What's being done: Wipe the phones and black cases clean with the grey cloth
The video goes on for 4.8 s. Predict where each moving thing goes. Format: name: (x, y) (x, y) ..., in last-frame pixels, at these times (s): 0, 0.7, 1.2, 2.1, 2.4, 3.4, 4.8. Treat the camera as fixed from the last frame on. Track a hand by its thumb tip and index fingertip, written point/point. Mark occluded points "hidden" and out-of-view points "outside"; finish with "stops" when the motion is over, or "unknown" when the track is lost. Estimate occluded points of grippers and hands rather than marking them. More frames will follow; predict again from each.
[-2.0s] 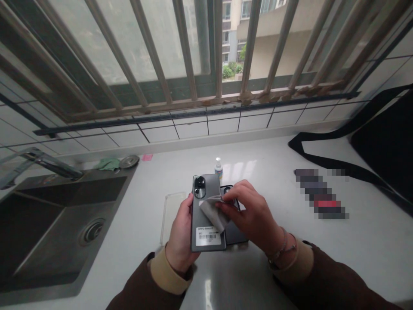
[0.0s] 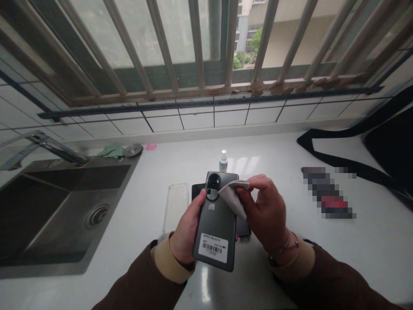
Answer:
grey phone with barcode sticker: (217, 222) (218, 214) (217, 211) (203, 200) (213, 199) (236, 204) (226, 205)
grey cloth: (234, 195) (255, 166) (243, 172) (249, 169) stops
black phone case: (242, 226) (242, 226) (242, 226) (242, 226) (242, 226) (242, 226) (226, 205)
left hand: (209, 191)/(232, 205) (209, 189)/(237, 209) (211, 188)/(233, 206) (199, 183)/(214, 189) (218, 190)/(217, 182) (224, 205)/(222, 218) (216, 189)/(220, 204)
right hand: (240, 188)/(244, 191) (256, 163)/(260, 167) (243, 172)/(243, 174) (228, 185)/(223, 187) (228, 182)/(215, 180) (230, 198)/(244, 175) (228, 179)/(224, 193)

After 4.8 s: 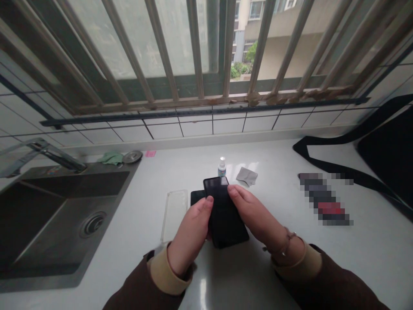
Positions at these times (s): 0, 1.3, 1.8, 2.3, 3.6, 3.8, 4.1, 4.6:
grey phone with barcode sticker: (225, 213) (204, 189) (215, 209) (227, 221) (243, 218) (242, 207) stops
black phone case: (225, 213) (204, 189) (215, 209) (227, 221) (243, 218) (242, 207) stops
black phone: (197, 198) (197, 198) (197, 198) (197, 198) (197, 198) (197, 198) (204, 215) (203, 213)
left hand: (215, 196)/(220, 211) (191, 188)/(200, 197) (200, 193)/(209, 201) (221, 203)/(222, 221) (203, 197)/(197, 186) (200, 196)/(197, 186) (199, 194)/(196, 186) (194, 189)/(193, 183)
right hand: (226, 187)/(223, 200) (207, 220)/(214, 235) (235, 183)/(217, 196) (235, 181)/(226, 198) (230, 196)/(238, 193) (205, 247)/(210, 227) (209, 239)/(212, 226) (209, 239)/(214, 223)

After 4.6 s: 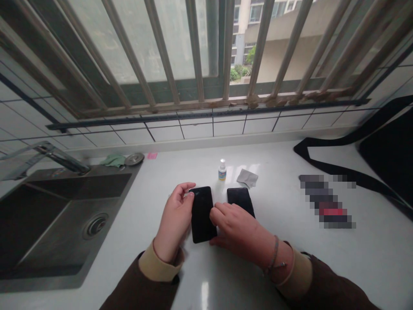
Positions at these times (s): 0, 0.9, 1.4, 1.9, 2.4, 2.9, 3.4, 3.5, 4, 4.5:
black phone: (203, 214) (212, 208) (217, 210) (215, 210) (216, 215) (224, 230) (206, 197) (206, 198) (203, 191) (205, 191)
clear phone case: (176, 217) (181, 217) (201, 219) (206, 212) (213, 215) (225, 230) (206, 197) (207, 198) (203, 191) (205, 191)
left hand: (194, 191)/(194, 185) (170, 203)/(171, 200) (195, 199)/(198, 191) (204, 193)/(207, 188) (206, 194)/(210, 189) (213, 201)/(220, 196) (192, 186)/(193, 187) (191, 186)/(193, 186) (186, 185)/(187, 186) (190, 186)/(191, 183)
right hand: (209, 241)/(214, 225) (220, 198)/(227, 215) (221, 198)/(226, 214) (222, 200)/(221, 198) (221, 201)/(219, 198) (228, 189)/(228, 210) (230, 189)/(227, 224) (229, 190)/(229, 224) (216, 203)/(220, 224) (210, 212)/(216, 231)

